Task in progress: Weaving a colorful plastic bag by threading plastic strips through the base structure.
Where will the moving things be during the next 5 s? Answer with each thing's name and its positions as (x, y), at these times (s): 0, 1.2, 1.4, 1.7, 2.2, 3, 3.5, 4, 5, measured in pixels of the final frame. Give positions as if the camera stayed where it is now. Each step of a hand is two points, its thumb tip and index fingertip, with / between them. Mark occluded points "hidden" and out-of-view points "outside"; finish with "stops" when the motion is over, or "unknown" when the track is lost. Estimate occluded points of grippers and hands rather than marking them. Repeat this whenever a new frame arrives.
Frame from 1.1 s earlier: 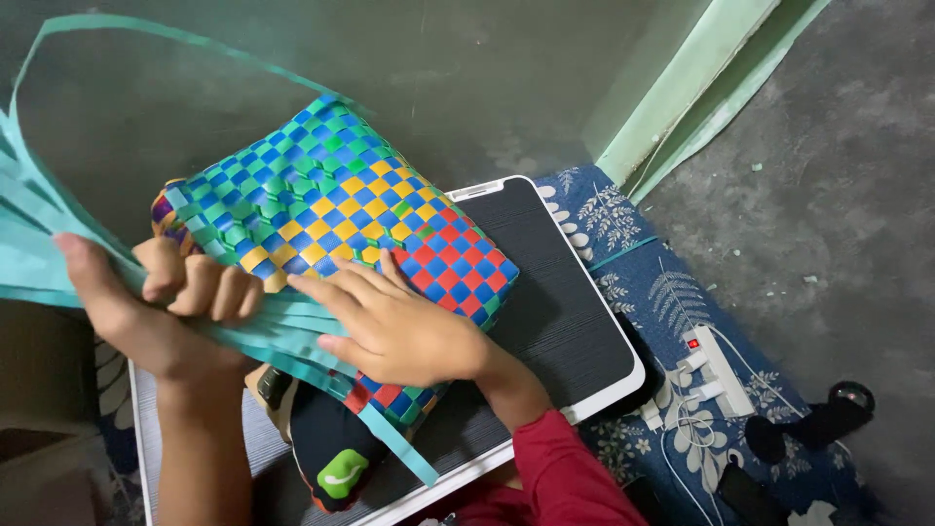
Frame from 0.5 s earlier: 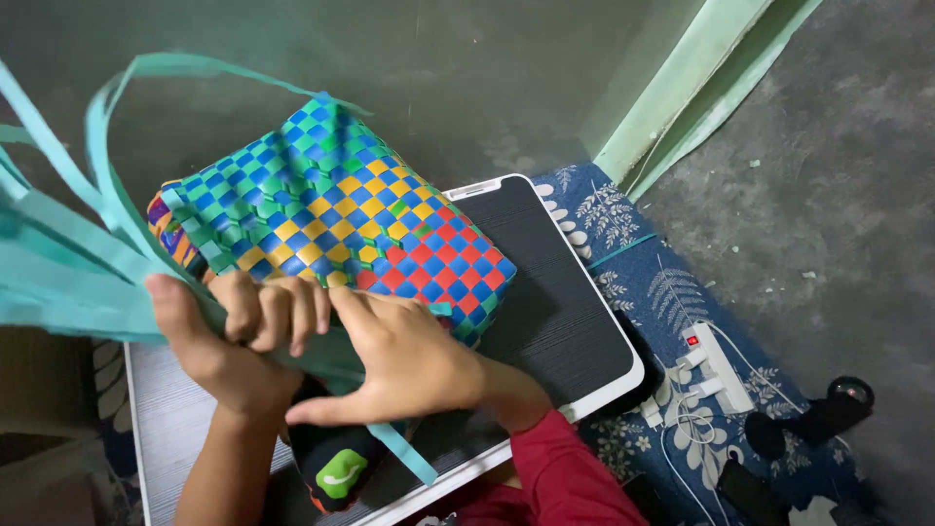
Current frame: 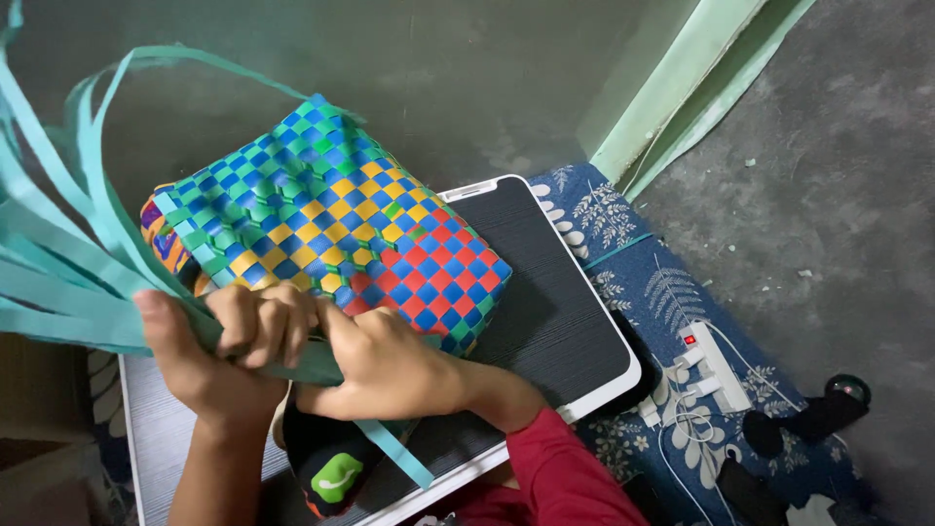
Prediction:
bundle of teal plastic strips: (131, 285) (175, 237) (193, 231) (282, 215) (583, 78) (682, 83) (538, 283) (528, 297) (527, 318)
single teal plastic strip: hidden hidden hidden hidden hidden hidden hidden (543, 203) (623, 223)
colorful checkered woven bag: (333, 237) (333, 237) (333, 237) (333, 237) (347, 271) (343, 269) (342, 247) (338, 242) (333, 238)
left hand: (146, 303)/(228, 356) (270, 269)/(268, 317) (301, 300)/(317, 310) (363, 307)/(321, 312) (431, 314)/(443, 289) (436, 376)/(453, 339) (440, 364)/(442, 331) stops
right hand: (287, 394)/(307, 316) (279, 369)/(292, 292) (287, 367)/(278, 338) (346, 329)/(334, 310) (520, 123)/(527, 140) (612, 101)/(625, 128) (520, 336)/(533, 337) (548, 362)/(557, 345) (631, 332)/(616, 340)

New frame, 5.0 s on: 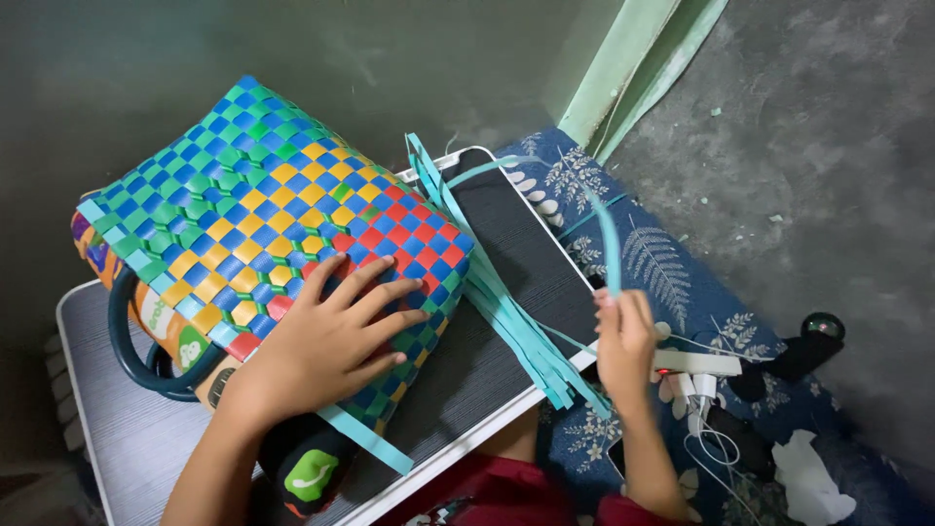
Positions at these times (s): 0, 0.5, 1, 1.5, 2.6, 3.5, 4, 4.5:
single teal plastic strip: (584, 193) (633, 208) (890, 359) (494, 202) (505, 61) (490, 174) (488, 269) hidden
left hand: (405, 355)/(412, 321) (404, 357)/(421, 317) (405, 354)/(424, 315) (402, 358)/(420, 319) (400, 362)/(421, 321) (401, 357)/(422, 317) (403, 355)/(421, 314) (393, 380)/(417, 319)
right hand: (607, 303)/(593, 312) (688, 325)/(685, 309) (785, 346)/(772, 317) (526, 276)/(508, 263) (550, 145)/(531, 129) (558, 237)/(547, 224) (567, 352)/(562, 321) (493, 340)/(485, 283)

